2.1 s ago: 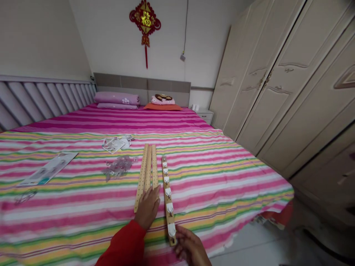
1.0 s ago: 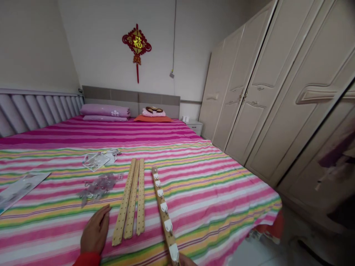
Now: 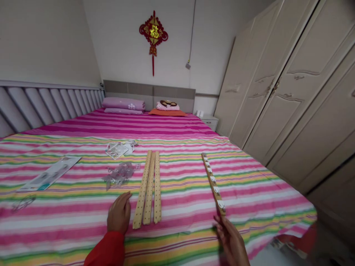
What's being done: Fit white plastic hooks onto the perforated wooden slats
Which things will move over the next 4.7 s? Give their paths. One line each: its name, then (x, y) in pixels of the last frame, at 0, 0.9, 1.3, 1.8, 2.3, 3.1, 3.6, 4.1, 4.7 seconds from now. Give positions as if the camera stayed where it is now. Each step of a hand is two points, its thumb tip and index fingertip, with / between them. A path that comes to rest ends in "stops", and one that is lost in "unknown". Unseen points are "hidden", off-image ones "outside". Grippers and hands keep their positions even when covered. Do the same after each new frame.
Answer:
clear adhesive hook: hidden hidden hidden hidden hidden (136, 161) (137, 178) (146, 200) (150, 216)
left hand: (128, 202)/(132, 195) (131, 198)/(135, 190) (136, 202)/(138, 192) (136, 202)/(137, 192) (130, 178)/(133, 173) (134, 161)/(136, 158) (131, 178)/(129, 175) (142, 198)/(140, 194) (146, 206)/(146, 201)
right hand: (220, 218)/(220, 216) (156, 207)/(154, 202) (153, 208)/(150, 206) (154, 211)/(151, 206) (167, 189)/(168, 187) (168, 190)/(168, 188) (169, 189)/(169, 190) (155, 216)/(155, 216) (158, 214)/(155, 218)

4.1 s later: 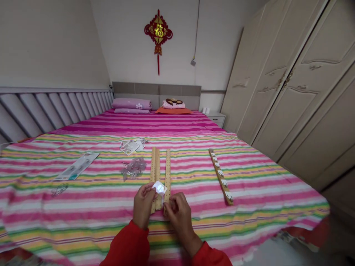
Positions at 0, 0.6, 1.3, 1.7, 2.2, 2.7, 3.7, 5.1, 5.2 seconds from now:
clear adhesive hook: (160, 188) (164, 201) (171, 205) (170, 206) (168, 207) (168, 209) (168, 210) hidden hidden
left hand: (157, 186)/(153, 184) (161, 192)/(159, 189) (164, 213)/(164, 206) (164, 214)/(165, 206) (164, 213)/(166, 207) (163, 214)/(166, 205) (163, 214)/(164, 204) (163, 204)/(168, 197) (164, 203)/(168, 197)
right hand: (168, 202)/(168, 202) (171, 200)/(169, 203) (173, 208)/(175, 209) (172, 207)/(174, 210) (170, 206)/(173, 212) (171, 204)/(174, 212) (173, 206)/(174, 212) (169, 206)/(170, 218) (169, 207)/(171, 218)

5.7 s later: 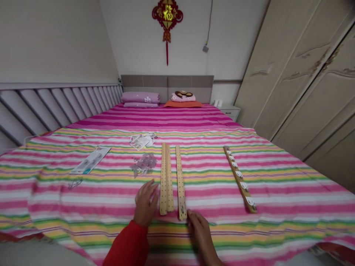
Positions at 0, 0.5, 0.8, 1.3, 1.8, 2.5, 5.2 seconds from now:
clear adhesive hook: hidden (136, 175) (132, 173) (151, 178) (186, 186) (185, 186) (181, 189)
left hand: (156, 192)/(158, 184) (138, 175)/(135, 176) (131, 177)/(130, 179) (150, 183)/(148, 182) (183, 195)/(180, 196) (174, 197)/(177, 195) (177, 190)/(180, 186)
right hand: (188, 209)/(189, 221) (190, 203)/(189, 207) (190, 202)/(188, 206) (190, 196)/(188, 201) (191, 193)/(189, 193) (188, 185)/(189, 189) (182, 180)/(187, 188)

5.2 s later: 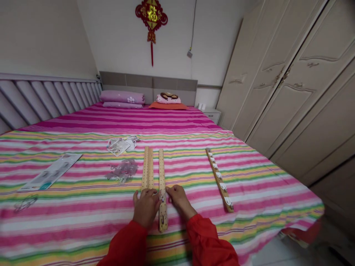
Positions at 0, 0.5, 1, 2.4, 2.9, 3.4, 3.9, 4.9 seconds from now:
clear adhesive hook: hidden hidden hidden (145, 181) (156, 186) (164, 192) (167, 184) (162, 179)
left hand: (158, 198)/(162, 194) (158, 199)/(163, 191) (152, 196)/(156, 188) (143, 182)/(141, 177) (154, 188)/(153, 184) (161, 190)/(159, 190) (161, 191)/(159, 190) (161, 181)/(160, 180)
right hand: (165, 187)/(169, 195) (163, 199)/(169, 194) (165, 197)/(170, 195) (168, 191)/(171, 195) (166, 190)/(167, 189) (165, 191)/(168, 193) (169, 189)/(169, 192) (165, 179)/(165, 181)

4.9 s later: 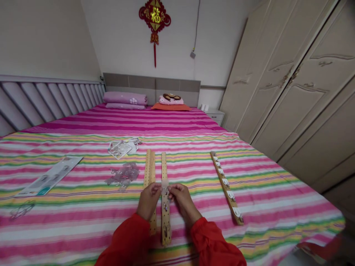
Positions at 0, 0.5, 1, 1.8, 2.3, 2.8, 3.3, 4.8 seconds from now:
clear adhesive hook: hidden hidden hidden hidden hidden hidden (123, 187) (166, 176)
left hand: (164, 188)/(163, 187) (161, 192)/(162, 187) (157, 201)/(167, 193) (158, 201)/(165, 194) (156, 202)/(164, 196) (134, 190)/(130, 184) (128, 187)/(122, 187) (164, 175)/(163, 175)

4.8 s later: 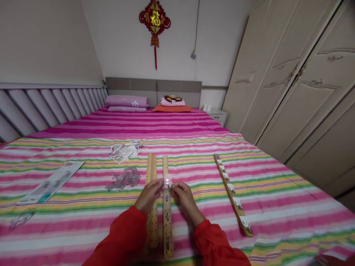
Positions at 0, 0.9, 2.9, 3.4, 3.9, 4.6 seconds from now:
clear adhesive hook: hidden hidden (116, 185) (112, 185) (122, 184) (155, 181)
left hand: (166, 181)/(165, 180) (164, 183)/(166, 177) (118, 185)/(121, 181) (110, 188)/(113, 186) (123, 185)/(121, 185) (149, 184)/(153, 178)

